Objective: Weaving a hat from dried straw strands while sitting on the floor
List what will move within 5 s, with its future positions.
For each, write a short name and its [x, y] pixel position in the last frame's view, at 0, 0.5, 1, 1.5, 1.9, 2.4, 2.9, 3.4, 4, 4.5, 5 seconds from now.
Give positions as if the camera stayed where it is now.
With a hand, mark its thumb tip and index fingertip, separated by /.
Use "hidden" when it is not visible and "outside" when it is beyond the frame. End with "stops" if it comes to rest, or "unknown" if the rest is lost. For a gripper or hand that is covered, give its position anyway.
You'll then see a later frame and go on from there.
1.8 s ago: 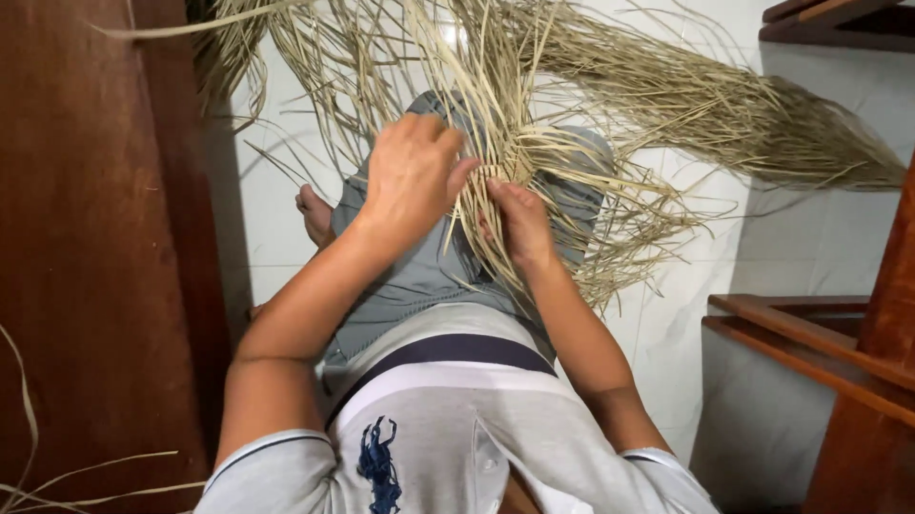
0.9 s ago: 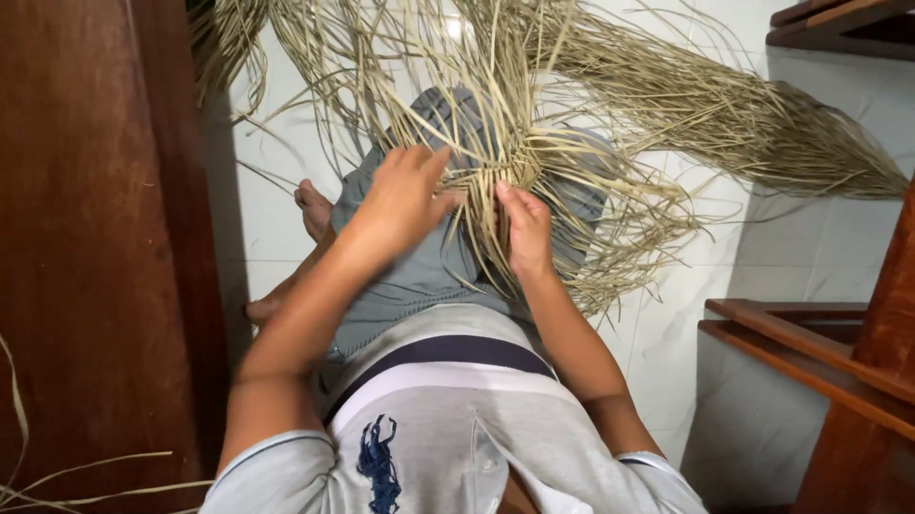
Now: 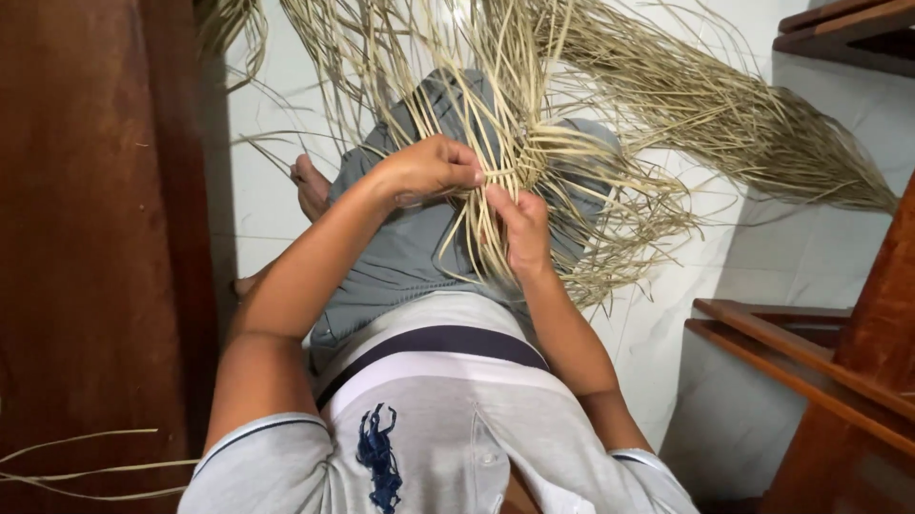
left hand: [481, 180]/[484, 179] [470, 168]/[472, 166] [471, 178]/[473, 177] [471, 178]/[472, 178] [476, 174]/[478, 172] [471, 181]/[470, 184] [475, 180]/[468, 191] [475, 174]/[481, 171] [479, 188]/[482, 182] stops
right hand: [498, 187]/[492, 203] [536, 200]/[547, 206] [530, 132]/[550, 89] [483, 168]/[486, 152] [494, 182]/[485, 177] [489, 155]/[487, 113] [483, 174]/[493, 172] [488, 187]/[493, 177] [488, 162]/[491, 149] [497, 173]/[511, 177] [506, 202]/[515, 201]

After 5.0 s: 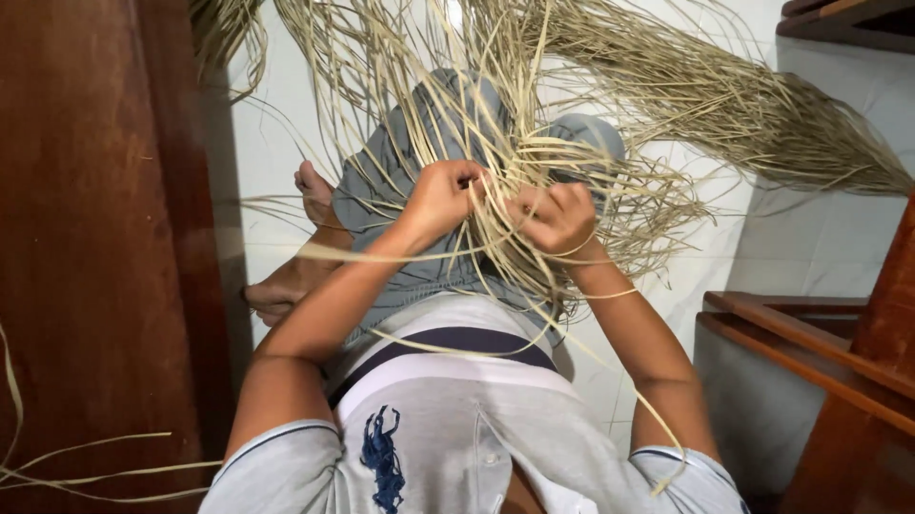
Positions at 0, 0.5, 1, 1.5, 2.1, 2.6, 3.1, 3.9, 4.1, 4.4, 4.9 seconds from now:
partly woven straw hat: [509, 188] [515, 193] [514, 192] [519, 190] [521, 186] [519, 188] [518, 191] [514, 176] [515, 169] [514, 165] [512, 159]
left hand: [487, 183]/[488, 184] [490, 194]/[493, 184] [494, 195]/[499, 186] [492, 192]/[498, 179] [495, 184]/[501, 176] [499, 193]/[502, 183] [504, 192]/[500, 184] [478, 179]/[490, 163] [478, 163]/[482, 154] [497, 157]/[505, 131] [502, 153]/[509, 138]
right hand: [508, 205]/[517, 204] [525, 165]/[520, 163] [578, 152]/[585, 155] [645, 183]/[665, 166] [518, 197]/[523, 200] [500, 131]/[511, 140] [508, 177]/[516, 171] [672, 231]/[676, 216] [759, 136]/[795, 126] [518, 196]/[509, 195] [489, 211]/[505, 219]

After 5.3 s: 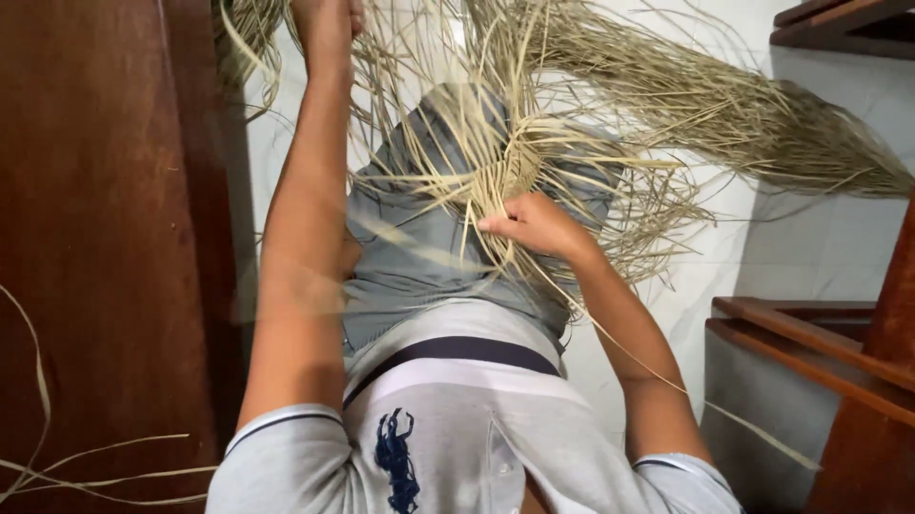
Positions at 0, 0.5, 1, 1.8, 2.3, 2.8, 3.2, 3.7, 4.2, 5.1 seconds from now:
partly woven straw hat: [503, 174] [493, 138] [500, 143] [483, 144] [485, 141] [484, 143] [492, 140] [485, 148] [484, 147] [494, 158]
left hand: [443, 81]/[443, 83] [474, 121]/[452, 131] [480, 124]/[463, 135] [446, 112]/[419, 146] [462, 140]/[441, 120] [471, 139]/[450, 120] [477, 132]/[462, 147] [461, 103]/[474, 135] [470, 108]/[473, 119] [464, 141]/[457, 153]
right hand: [486, 226]/[513, 236] [616, 315]/[643, 296] [424, 227]/[451, 156] [461, 210]/[484, 162] [489, 165]/[497, 135] [508, 100]/[515, 101] [468, 233]/[524, 158] [456, 233]/[443, 186] [473, 181]/[496, 118] [518, 120]/[530, 60]

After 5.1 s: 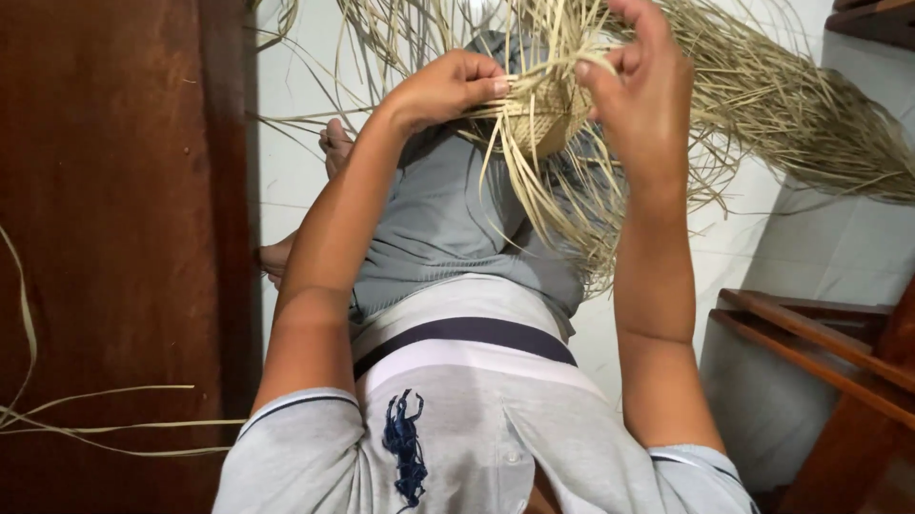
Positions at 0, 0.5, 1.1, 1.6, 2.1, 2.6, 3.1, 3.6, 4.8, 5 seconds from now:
partly woven straw hat: [540, 111] [537, 110] [542, 113] [543, 114] [542, 117] [543, 128] [542, 130] [536, 127] [549, 89] [556, 82]
left hand: [505, 90]/[495, 103] [505, 84]/[498, 98] [504, 94]/[501, 105] [504, 91]/[501, 100] [503, 96]/[500, 105] [505, 102]/[505, 102] [526, 126]/[504, 121] [521, 124]/[506, 117] [569, 99]/[558, 100] [568, 88]/[555, 92]
right hand: [583, 68]/outside [568, 80]/outside [593, 55]/[598, 25] [597, 70]/[598, 32] [620, 117]/[626, 86] [527, 211]/[535, 214] [538, 194]/[543, 200] [557, 55]/[566, 63] [629, 75]/[638, 44] [624, 94]/[626, 69]

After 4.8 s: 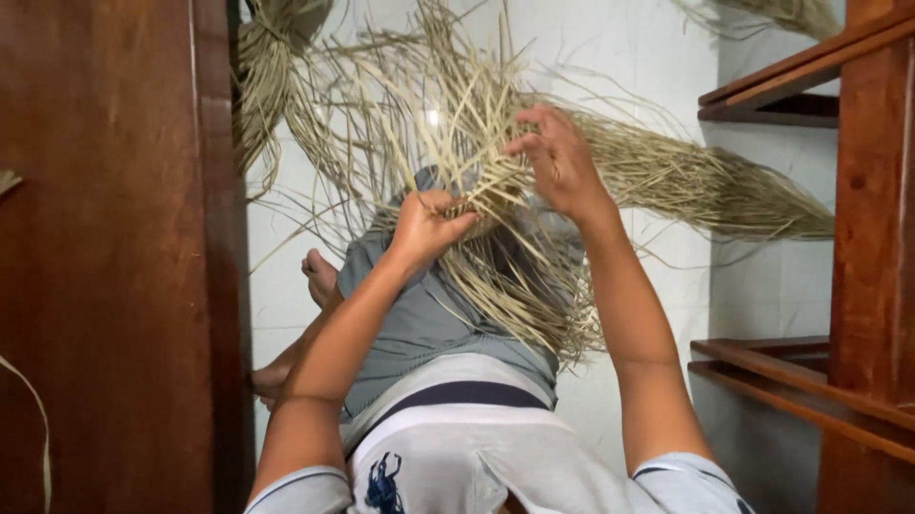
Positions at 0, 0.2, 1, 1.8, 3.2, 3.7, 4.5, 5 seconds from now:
partly woven straw hat: [483, 204] [483, 199] [494, 200] [437, 224] [552, 267] [437, 193] [474, 187] [474, 187]
left hand: [478, 216]/[469, 219] [475, 210]/[467, 214] [476, 182]/[469, 175] [401, 190]/[503, 155] unknown
right hand: [554, 179]/[556, 156] [548, 195]/[548, 176] [484, 323]/[474, 311] [539, 369]/[537, 359] [559, 370]/[561, 365] [464, 302]/[448, 299] [635, 309]/[649, 263] [637, 93]/[650, 81]

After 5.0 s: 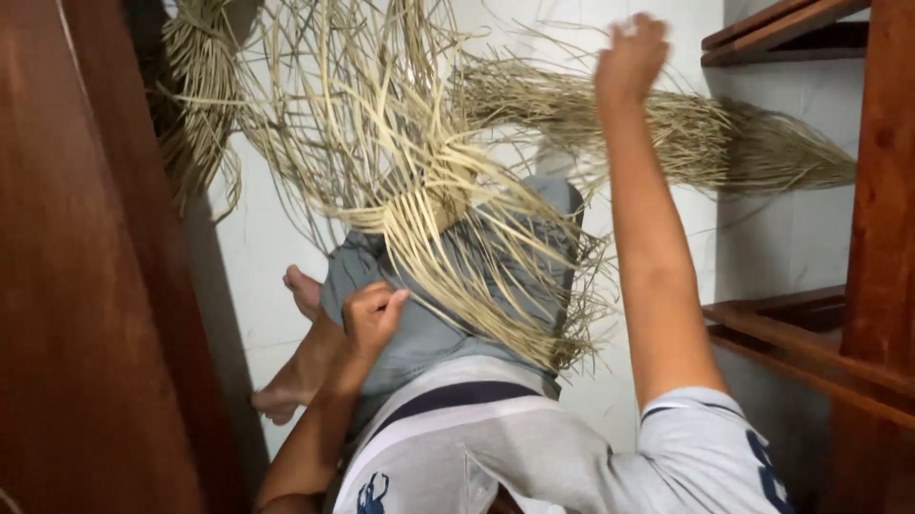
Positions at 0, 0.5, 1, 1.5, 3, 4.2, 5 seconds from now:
single dried straw strand: hidden [501, 45] [579, 23] [440, 201] [547, 157] [511, 250] [512, 187]
left hand: [405, 295]/[390, 315] [384, 285]/[381, 306] [349, 279]/[361, 313] [436, 223]/[438, 204] [513, 141]/[543, 170] [238, 108]/[296, 78] [238, 202]/[254, 202]
right hand: [621, 43]/[636, 26] [512, 62]/[500, 55] [563, 22]/[565, 13] [439, 206]/[439, 203] [505, 156]/[583, 65] [639, 110]/[635, 102] [836, 181]/[771, 191]

